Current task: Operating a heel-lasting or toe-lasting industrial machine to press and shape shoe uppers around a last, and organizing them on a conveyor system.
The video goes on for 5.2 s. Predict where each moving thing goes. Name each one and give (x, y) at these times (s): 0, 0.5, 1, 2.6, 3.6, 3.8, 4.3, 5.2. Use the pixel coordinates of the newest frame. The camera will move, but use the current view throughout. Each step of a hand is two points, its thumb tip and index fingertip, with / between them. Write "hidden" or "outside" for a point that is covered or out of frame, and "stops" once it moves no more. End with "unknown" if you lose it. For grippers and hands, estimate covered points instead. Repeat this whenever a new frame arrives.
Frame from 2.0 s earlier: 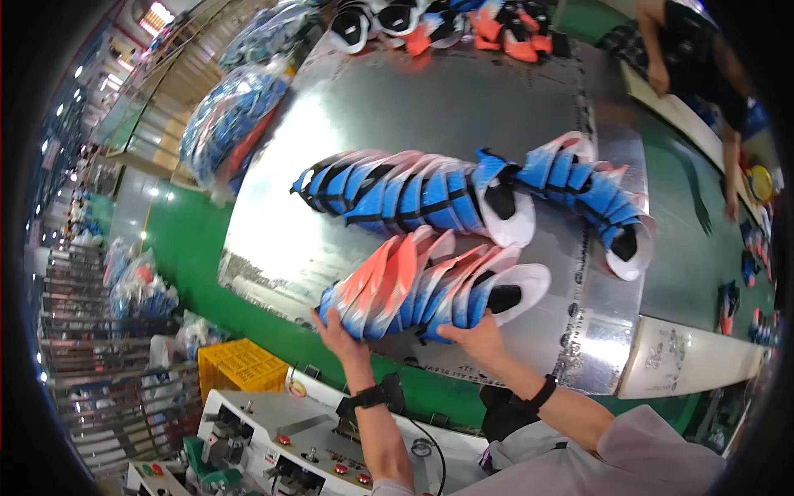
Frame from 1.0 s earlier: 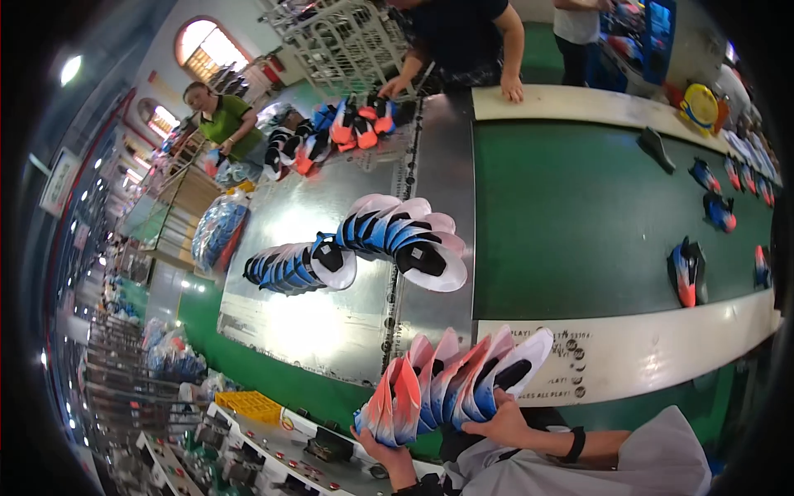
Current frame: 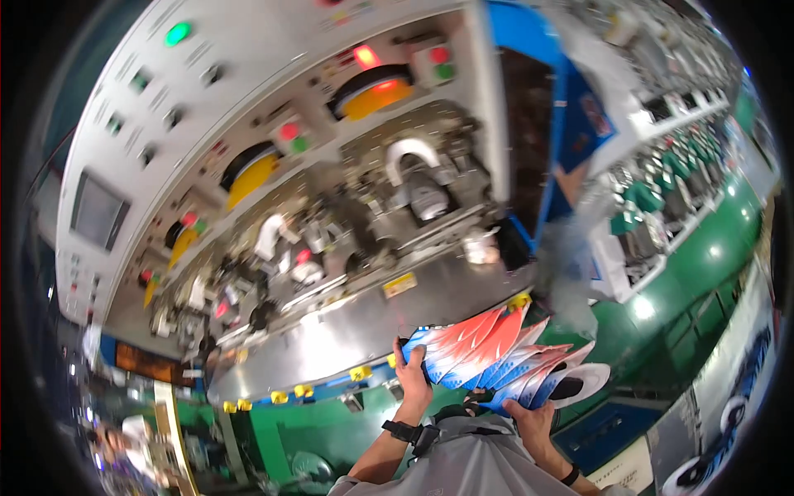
stack of coral and blue shoe uppers: (499, 362) (377, 368) (315, 369) (325, 336) (332, 344) (336, 342) (333, 341) hidden
left hand: (419, 348)/(404, 336) (317, 399)/(310, 403) (261, 392)/(263, 391) unknown
right hand: (509, 403)/(516, 391) (397, 391)/(402, 386) (308, 394)/(327, 396) (297, 363)/(310, 355) (297, 361)/(319, 348) (299, 360)/(316, 349) (295, 358)/(310, 355) (360, 377)/(376, 354)

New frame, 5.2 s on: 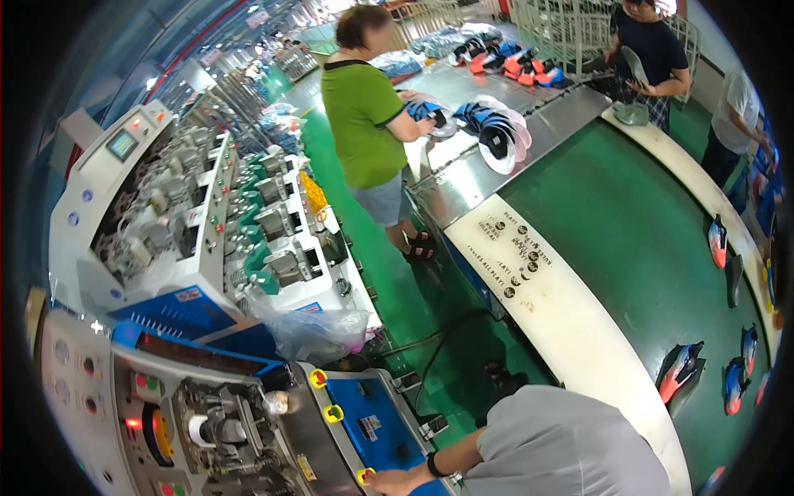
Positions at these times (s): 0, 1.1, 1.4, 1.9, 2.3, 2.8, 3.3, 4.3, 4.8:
right hand: outside/(366, 492) outside outside outside outside outside outside outside unknown

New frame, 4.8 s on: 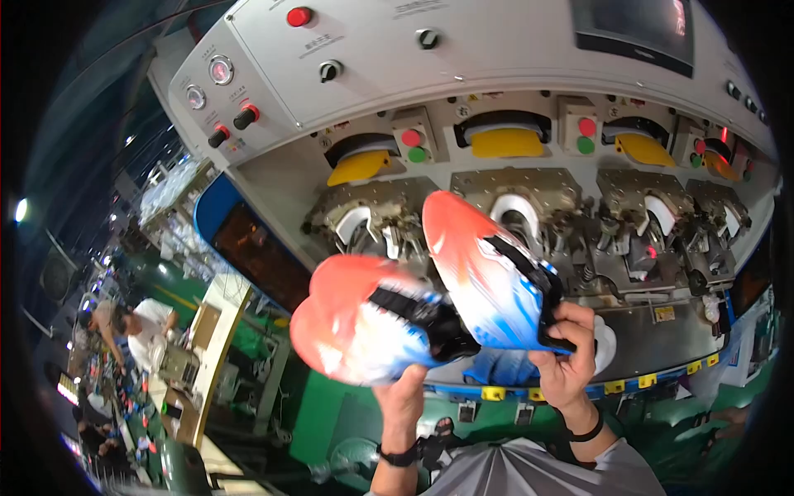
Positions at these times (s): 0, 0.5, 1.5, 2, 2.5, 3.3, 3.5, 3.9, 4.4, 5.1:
coral and blue shoe upper: (490, 273) (343, 156) (357, 149) stops
coral and blue shoe upper: (387, 316) (303, 328) (324, 303) (436, 267) (501, 130) (510, 126) stops
coral and blue shoe upper: (316, 341) (256, 342) (282, 318) (370, 267) (379, 307) (407, 292) (430, 286) (593, 246) (647, 144) (645, 131)
left hand: (421, 365)/(394, 333) (311, 362)/(304, 338) (309, 341)/(313, 314) (398, 313)/(413, 278) (378, 341)/(399, 320) (386, 328)/(411, 301) (406, 320)/(435, 293) (579, 329)/(579, 289) (557, 387)/(568, 369) (556, 377)/(556, 369)
right hand: (522, 352)/(549, 326) (348, 167)/(352, 154) (422, 171)/(435, 179) (471, 325)/(493, 300) (512, 134)/(516, 120) (582, 143)/(586, 159) (550, 214)/(548, 207) (627, 319)/(649, 305) (665, 162)/(666, 155) (665, 144)/(670, 124)

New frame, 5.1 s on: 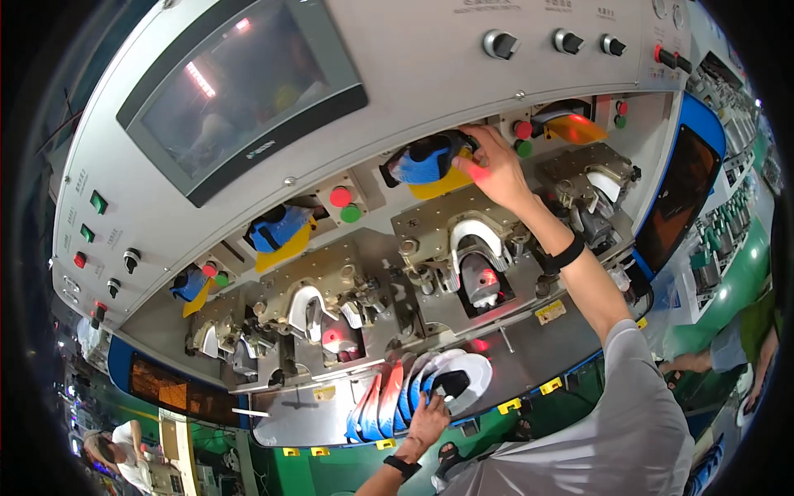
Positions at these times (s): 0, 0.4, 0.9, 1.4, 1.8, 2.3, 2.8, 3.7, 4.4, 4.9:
coral and blue shoe upper: hidden hidden (466, 372) (432, 389) (430, 363) (554, 268) (587, 119) (572, 120) stops
left hand: (442, 417)/(441, 409) (450, 408)/(448, 402) (472, 410)/(466, 399) (406, 434)/(414, 417) (433, 407)/(432, 383) (494, 397)/(489, 378) (450, 422)/(448, 410) (452, 408)/(450, 401) (428, 443)/(419, 429) (386, 431)/(360, 411)
right hand: (457, 163)/(463, 131) (438, 168)/(435, 151) (451, 156)/(458, 135) (514, 148)/(519, 157) (490, 429)/(498, 391) (596, 320)/(610, 299) (592, 121)/(594, 109) (604, 121)/(606, 130) (444, 416)/(450, 400) (434, 412)/(431, 400)

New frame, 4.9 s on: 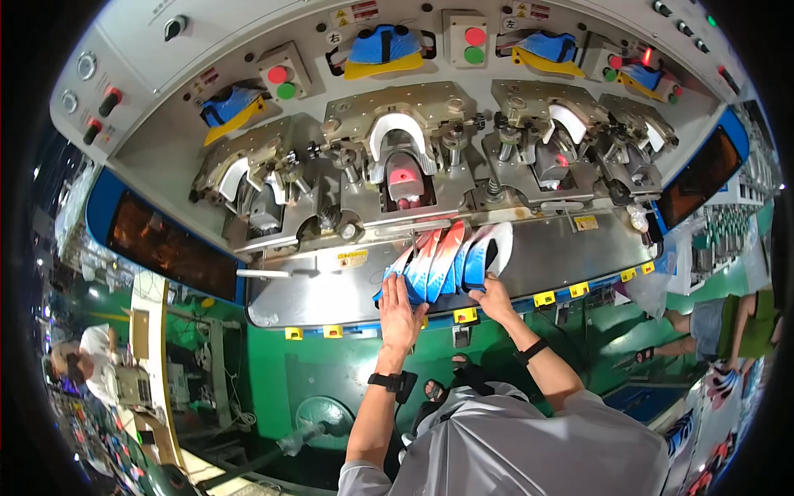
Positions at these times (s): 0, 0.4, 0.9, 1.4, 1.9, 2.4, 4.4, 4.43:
coral and blue shoe upper: (230, 105) (230, 105) (230, 105) (206, 204) (253, 236) (258, 224) (272, 227) (271, 227)
left hand: (424, 306)/(399, 279) (396, 315)/(378, 292) (245, 282)/(255, 282) (198, 249)/(223, 242) (242, 244)/(257, 243) (247, 230)/(257, 232) (255, 228)/(264, 226) (257, 229)/(265, 225)
right hand: (472, 294)/(471, 280) (501, 282)/(504, 271) (222, 160)/(222, 139) (222, 257)/(217, 244) (289, 249)/(287, 262) (287, 228)/(285, 243) (291, 225)/(292, 241) (290, 225)/(292, 242)

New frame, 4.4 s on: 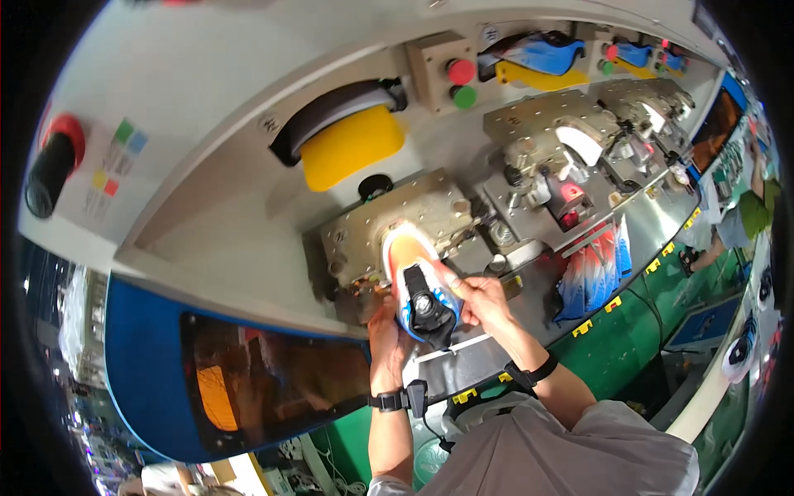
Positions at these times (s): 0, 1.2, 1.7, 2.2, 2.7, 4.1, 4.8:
coral and blue shoe upper: (541, 53) (575, 241) (555, 215) (555, 214) (554, 214) (579, 205) (579, 205)
coral and blue shoe upper: (631, 55) (631, 55) (631, 55) (631, 55) (631, 55) (634, 53) (631, 193)
left hand: (390, 297)/(395, 288) (555, 254)/(554, 243) (529, 219)/(530, 220) (526, 219)/(532, 224) (526, 219)/(530, 220) (537, 272)/(541, 277) (640, 193)/(637, 188)
right hand: (452, 277)/(455, 296) (654, 243)/(641, 234) (585, 203)/(585, 220) (584, 203)/(582, 219) (582, 203)/(584, 216) (658, 61)/(659, 50) (702, 201)/(697, 191)

